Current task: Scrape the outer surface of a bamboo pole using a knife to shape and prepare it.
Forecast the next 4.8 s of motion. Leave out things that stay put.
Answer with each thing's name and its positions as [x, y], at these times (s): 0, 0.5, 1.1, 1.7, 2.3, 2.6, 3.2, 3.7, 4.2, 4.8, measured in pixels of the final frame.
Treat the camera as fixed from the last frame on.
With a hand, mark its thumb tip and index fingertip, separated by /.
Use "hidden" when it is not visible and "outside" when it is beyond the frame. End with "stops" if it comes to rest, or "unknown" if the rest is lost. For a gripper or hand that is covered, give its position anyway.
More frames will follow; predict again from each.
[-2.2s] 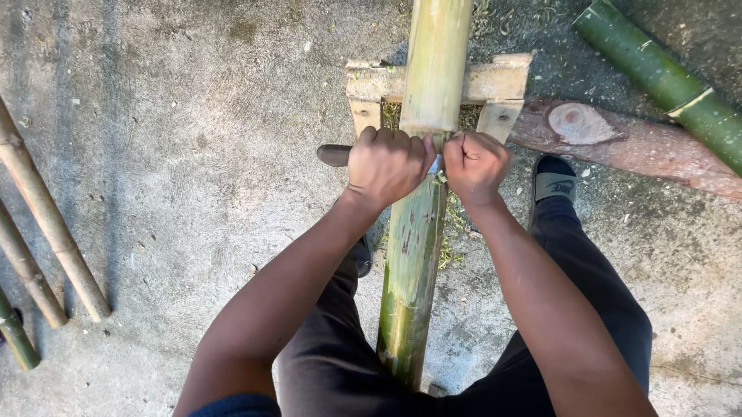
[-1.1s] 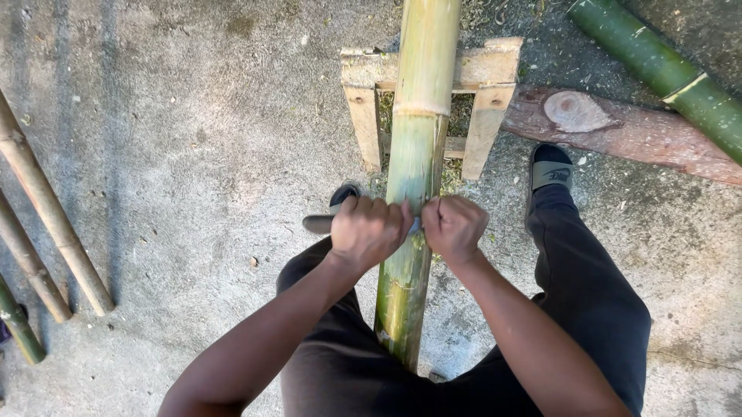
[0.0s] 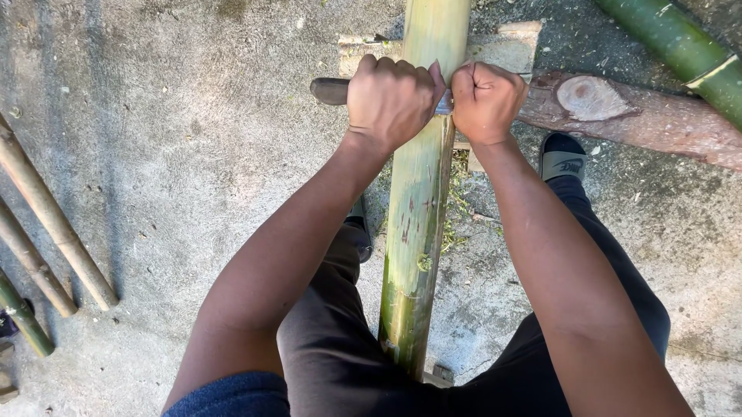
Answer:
steel knife with a dark handle: [420, 101] [418, 129] [424, 93] [424, 100] [428, 112] [429, 95] [425, 156] [422, 159] [412, 227] [415, 165]
left hand: [437, 70]/[406, 101] [434, 101]/[401, 132] [441, 60]/[411, 90] [439, 65]/[410, 96] [444, 81]/[412, 110] [447, 61]/[416, 91] [440, 128]/[408, 155] [436, 133]/[404, 164] [424, 196]/[398, 221] [429, 136]/[399, 163]
right hand: [467, 67]/[464, 91] [465, 96]/[458, 123] [469, 62]/[470, 83] [467, 68]/[468, 85] [472, 82]/[466, 107] [475, 63]/[470, 85] [465, 126]/[466, 146] [461, 129]/[465, 151] [447, 199]/[454, 218] [457, 133]/[454, 157]

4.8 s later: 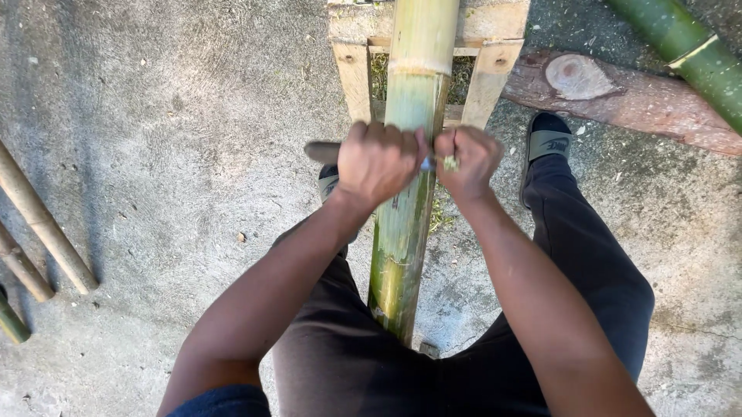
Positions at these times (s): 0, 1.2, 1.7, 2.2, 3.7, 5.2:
steel knife with a dark handle: [407, 160] [409, 164] [411, 198] [410, 169] [407, 225] [424, 98]
left hand: [421, 131]/[391, 158] [424, 138]/[394, 163] [421, 175]/[394, 197] [420, 147]/[394, 171] [418, 206]/[391, 224] [440, 65]/[410, 90]
right hand: [447, 128]/[444, 151] [449, 135]/[451, 155] [447, 168]/[445, 190] [449, 139]/[447, 162] [445, 194]/[444, 213] [466, 64]/[464, 86]

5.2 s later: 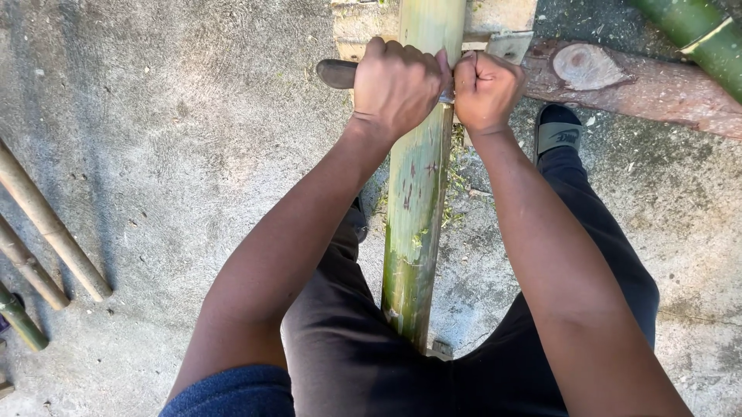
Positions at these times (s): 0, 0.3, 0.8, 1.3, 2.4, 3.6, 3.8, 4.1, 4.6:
steel knife with a dark handle: [424, 91] [424, 94] [419, 152] [418, 146] [421, 187] [418, 197] [418, 193] [419, 213] [419, 202]
left hand: [441, 56]/[409, 84] [442, 58]/[407, 89] [431, 121]/[402, 150] [432, 110]/[404, 142] [432, 152]/[404, 174] [425, 179]/[398, 198] [427, 173]/[402, 193] [428, 191]/[401, 211] [429, 183]/[404, 200]
right hand: [468, 54]/[466, 77] [469, 59]/[468, 81] [458, 117]/[459, 138] [456, 108]/[456, 134] [458, 143]/[457, 167] [453, 164]/[452, 179] [456, 165]/[454, 183] [455, 182]/[458, 200] [456, 176]/[458, 193]

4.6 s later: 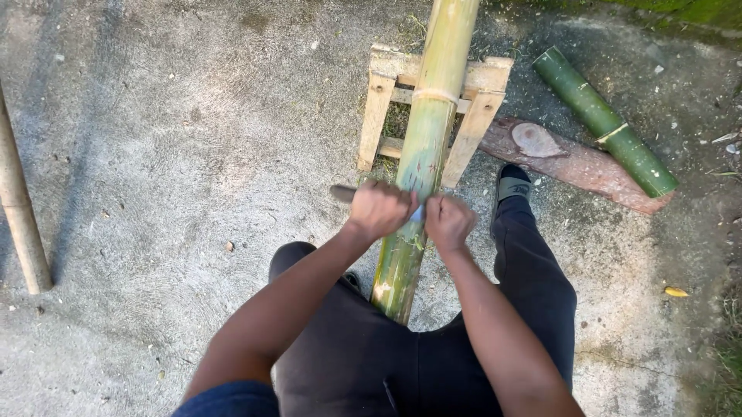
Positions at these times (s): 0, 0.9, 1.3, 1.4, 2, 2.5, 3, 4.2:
steel knife with a dark handle: [406, 210] [414, 205] [411, 207] [406, 225] [408, 214] [407, 233] [416, 220] [411, 205]
left hand: [418, 192]/[394, 206] [423, 193]/[398, 209] [417, 197]/[394, 213] [416, 203]/[391, 219] [412, 200]/[390, 215] [411, 212]/[392, 224] [420, 210]/[399, 223] [407, 194]/[388, 212]
right hand: [437, 193]/[436, 209] [443, 194]/[439, 212] [440, 196]/[437, 214] [438, 201]/[435, 220] [436, 199]/[438, 217] [434, 211]/[436, 227] [443, 207]/[443, 223] [433, 193]/[438, 209]

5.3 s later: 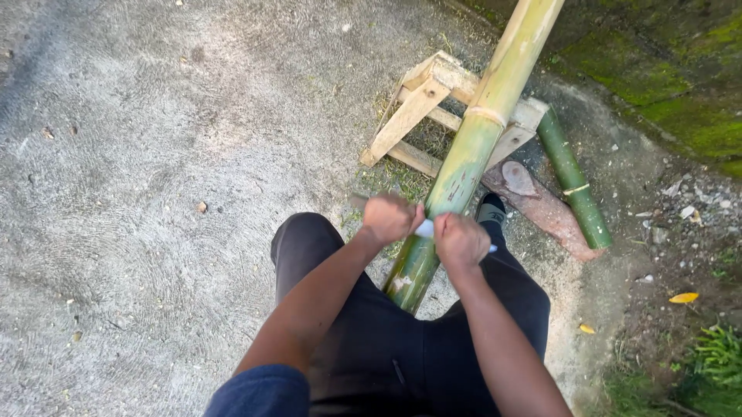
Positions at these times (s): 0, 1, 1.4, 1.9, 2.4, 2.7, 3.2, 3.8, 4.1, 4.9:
steel knife with a dark handle: [424, 227] [429, 231] [428, 233] [434, 225] [433, 225] [457, 208] [504, 195] [508, 176] [506, 174] [514, 175]
left hand: [423, 205]/[402, 218] [432, 210]/[407, 221] [433, 211]/[410, 221] [435, 213]/[413, 223] [437, 210]/[414, 220] [456, 236]/[451, 211] [432, 257]/[434, 250] [373, 202]/[369, 177] [471, 237]/[436, 186] [489, 140]/[447, 105]
right hand: [448, 208]/[449, 224] [453, 213]/[452, 227] [453, 217]/[454, 231] [455, 217]/[455, 232] [456, 215]/[455, 227] [481, 217]/[472, 227] [493, 210]/[490, 228] [496, 198]/[493, 218] stops

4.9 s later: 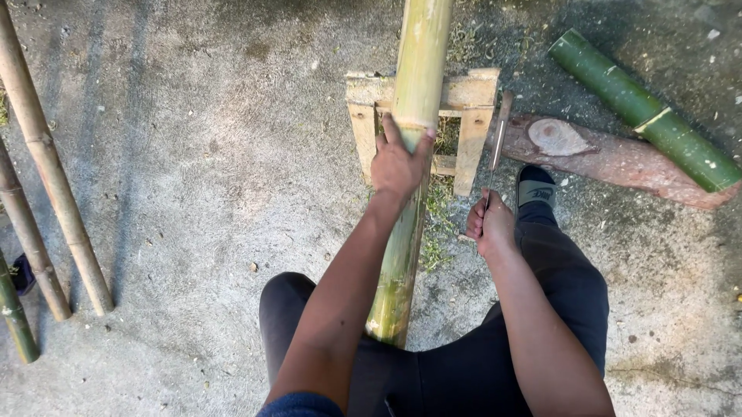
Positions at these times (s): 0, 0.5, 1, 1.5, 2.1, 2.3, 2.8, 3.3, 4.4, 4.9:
steel knife with a dark handle: [495, 160] [497, 159] [495, 161] [492, 159] [501, 207] [499, 219] [480, 197] [492, 205] [417, 243] [412, 259]
long, partly scraped green bamboo pole: [409, 169] [409, 169] [409, 161] [407, 155] [414, 172] [400, 168] [424, 157] [415, 191] [414, 175] [414, 175]
left hand: [432, 141]/[379, 119] [420, 130]/[377, 119] [392, 156]/[386, 165] [416, 180]/[376, 160] [429, 286]/[383, 234] [419, 292]/[369, 237] [428, 289]/[380, 239] [425, 303]/[376, 256] [371, 286]/[369, 266] [405, 266]/[381, 250]
right hand: [486, 190]/[486, 215] [486, 188]/[486, 212] [483, 190]/[482, 210] [483, 190]/[482, 213] [486, 239]/[481, 265] [484, 243]/[480, 266] [467, 218]/[462, 241] [476, 228]/[472, 253] [423, 251]/[432, 258] [424, 241]/[437, 258]

